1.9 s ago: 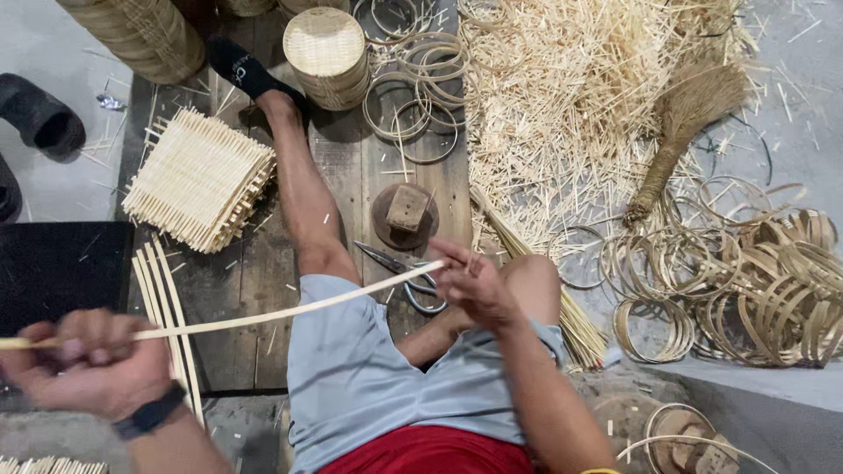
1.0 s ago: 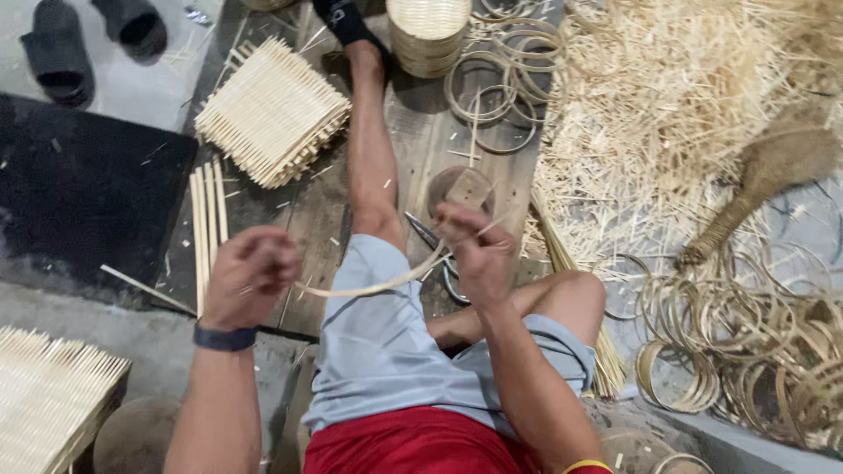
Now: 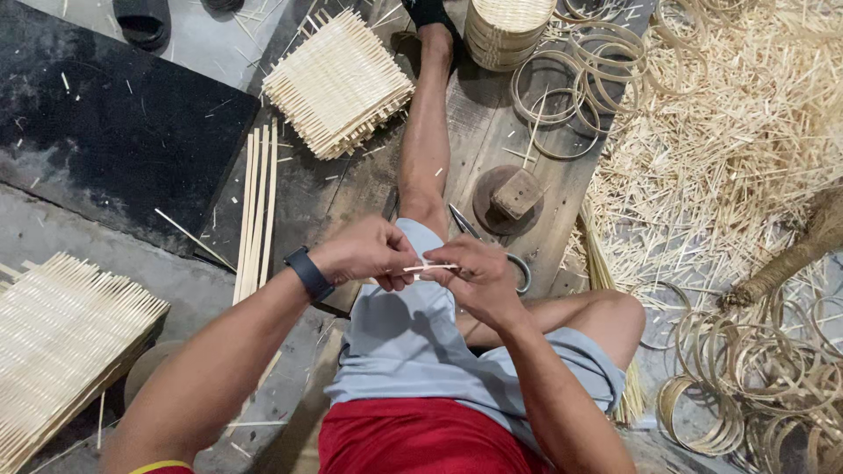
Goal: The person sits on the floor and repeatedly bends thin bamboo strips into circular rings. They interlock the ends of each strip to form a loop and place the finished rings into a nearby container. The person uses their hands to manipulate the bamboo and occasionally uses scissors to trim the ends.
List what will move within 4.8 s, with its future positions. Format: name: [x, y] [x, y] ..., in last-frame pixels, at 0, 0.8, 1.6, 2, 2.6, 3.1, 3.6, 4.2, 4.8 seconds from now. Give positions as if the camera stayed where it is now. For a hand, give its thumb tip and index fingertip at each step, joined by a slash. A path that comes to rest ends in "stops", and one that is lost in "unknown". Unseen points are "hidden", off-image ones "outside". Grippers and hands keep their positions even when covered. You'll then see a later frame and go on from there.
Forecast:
bamboo strip bent into a ring: [416, 270] [444, 264] [460, 217] [459, 219] [488, 269] [470, 243] [528, 310] [479, 238] [468, 250]
left hand: [417, 262]/[409, 271] [418, 237]/[429, 251] [430, 240]/[440, 248] [438, 250]/[445, 253] [456, 286]/[461, 293] [452, 267]/[457, 271] [485, 320]/[492, 329] [444, 269]/[449, 278] [453, 294]/[465, 293]
right hand: [429, 275]/[430, 257] [483, 236]/[479, 250] [486, 269]/[485, 258] [480, 270]/[486, 264] [464, 261]/[465, 259] [484, 268]/[477, 269] [460, 269]/[460, 277] [467, 311]/[467, 304] [471, 303]/[471, 285]

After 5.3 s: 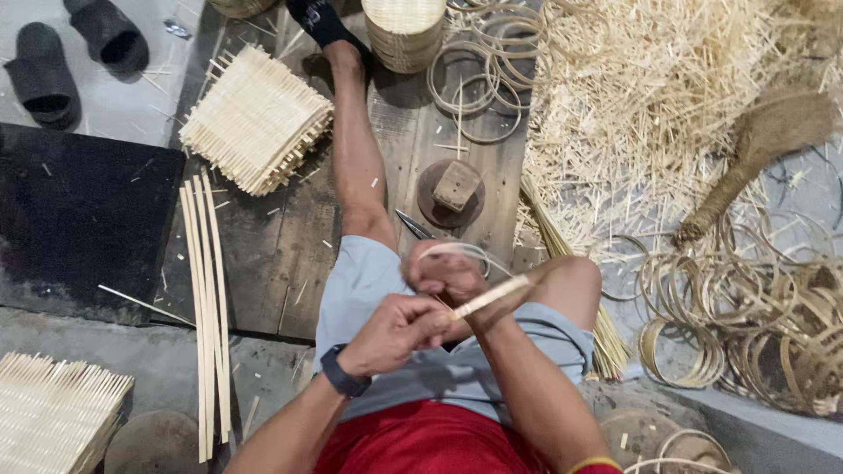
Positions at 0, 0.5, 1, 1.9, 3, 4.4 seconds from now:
bamboo strip bent into a ring: [482, 284] [405, 233] [446, 261] [394, 314] [389, 240] [391, 217]
left hand: [435, 310]/[442, 322] [405, 283]/[415, 272] [415, 275]/[407, 259] [399, 275]/[405, 277] [360, 259]/[364, 245] [419, 277]/[423, 270]
right hand: [434, 263]/[426, 271] [423, 297]/[416, 283] [407, 258]/[395, 258] [414, 269]/[417, 260] [389, 295]/[402, 311] [507, 308]/[511, 313]

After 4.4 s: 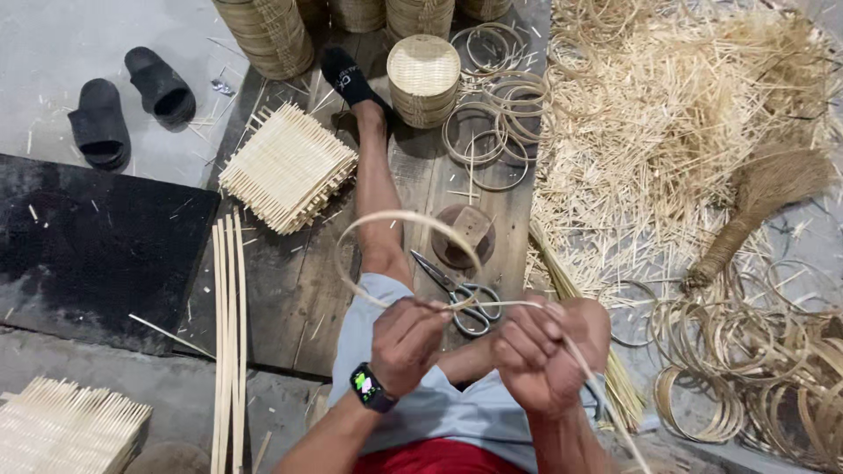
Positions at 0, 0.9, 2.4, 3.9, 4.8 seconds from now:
bamboo strip bent into a ring: [408, 259] [456, 382] [429, 371] hidden hidden
bamboo strip bent into a ring: [225, 345] [225, 345] [225, 345] [430, 309] [368, 319]
left hand: [433, 316]/[437, 309] [435, 323]/[441, 320] [397, 317]/[392, 341] [308, 378]/[305, 366] [359, 287]/[363, 299]
right hand: [517, 349]/[520, 354] [453, 332]/[453, 316] [459, 322]/[453, 326] [522, 260]/[534, 241] [410, 309]/[377, 300]

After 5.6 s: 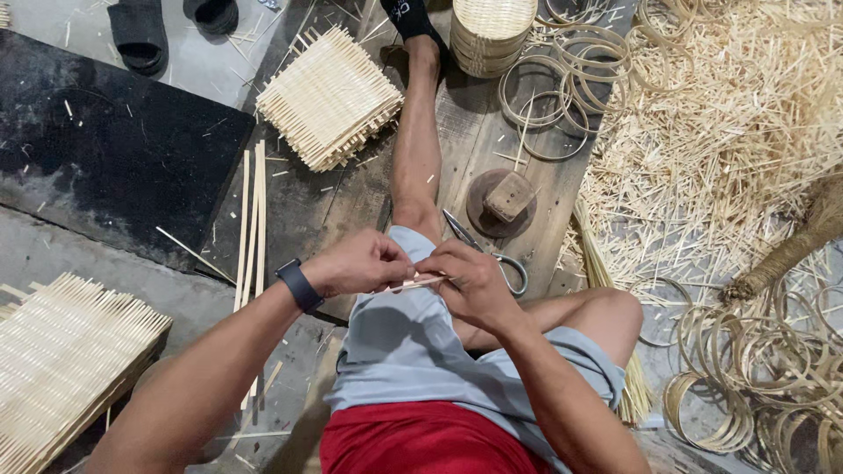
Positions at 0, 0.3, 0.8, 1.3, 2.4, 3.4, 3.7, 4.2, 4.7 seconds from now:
bamboo strip bent into a ring: [411, 283] [426, 272] [432, 216] [433, 217] [482, 269] [523, 329] [454, 249] [505, 291] [473, 254]
left hand: [413, 272]/[408, 283] [407, 266]/[408, 277] [410, 250]/[419, 252] [411, 253]/[420, 256] [445, 292]/[452, 300] [474, 342]/[483, 347] [443, 299]/[451, 291] [454, 319]/[461, 327] [450, 306]/[466, 290]
right hand: [430, 281]/[421, 266] [434, 277]/[437, 258] [486, 282]/[477, 256] [473, 278]/[475, 269] [443, 258]/[447, 261] [445, 276]/[443, 279] [446, 304]/[450, 293] [468, 288]/[461, 293] [465, 313]/[467, 299]

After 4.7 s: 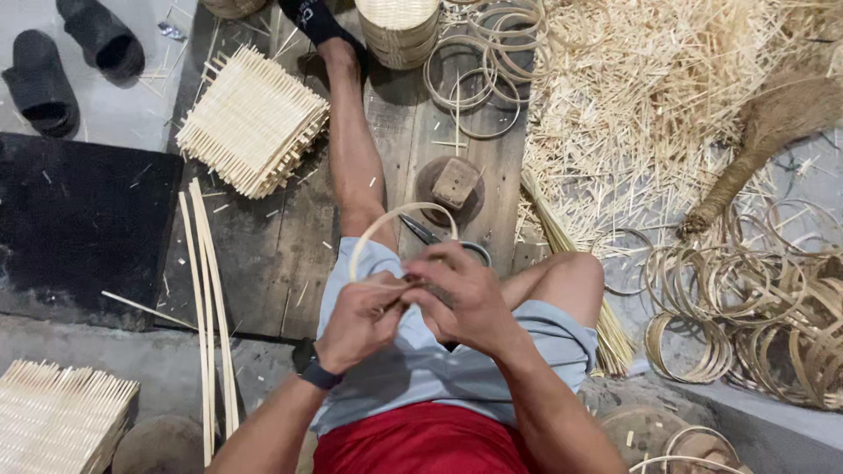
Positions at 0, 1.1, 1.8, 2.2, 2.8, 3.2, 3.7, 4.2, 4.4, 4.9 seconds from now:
bamboo strip bent into a ring: [403, 242] [418, 239] [437, 311] [379, 291] [360, 298] [400, 314] [420, 332] [420, 275] [389, 231] [392, 241]
left hand: [404, 297]/[417, 278] [399, 276]/[395, 254] [399, 284]/[401, 280] [391, 273]/[396, 269] [403, 284]/[413, 284] [412, 277]/[417, 274] [417, 272]/[415, 282] [382, 242]/[375, 247] [364, 242]/[356, 236] [363, 268]/[363, 251]
right hand: [417, 301]/[415, 287] [408, 275]/[398, 271] [406, 269]/[402, 263] [417, 269]/[412, 255] [460, 255]/[441, 245] [423, 293]/[418, 279] [430, 279]/[435, 271] [460, 246]/[449, 244] [444, 243]/[431, 248] [391, 295]/[411, 305]

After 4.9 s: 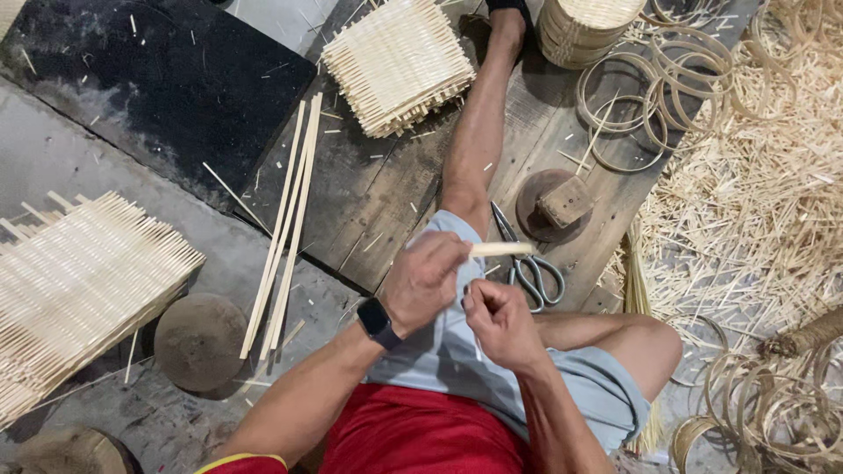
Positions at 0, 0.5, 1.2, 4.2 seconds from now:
bamboo strip bent into a ring: [495, 250] [483, 211] [497, 314] hidden
left hand: [460, 265]/[470, 250] [471, 278]/[478, 266] [471, 265]/[481, 270] [290, 283]/[284, 279]
right hand: [467, 298]/[482, 316] [522, 322]/[524, 311] [583, 300]/[595, 273] outside

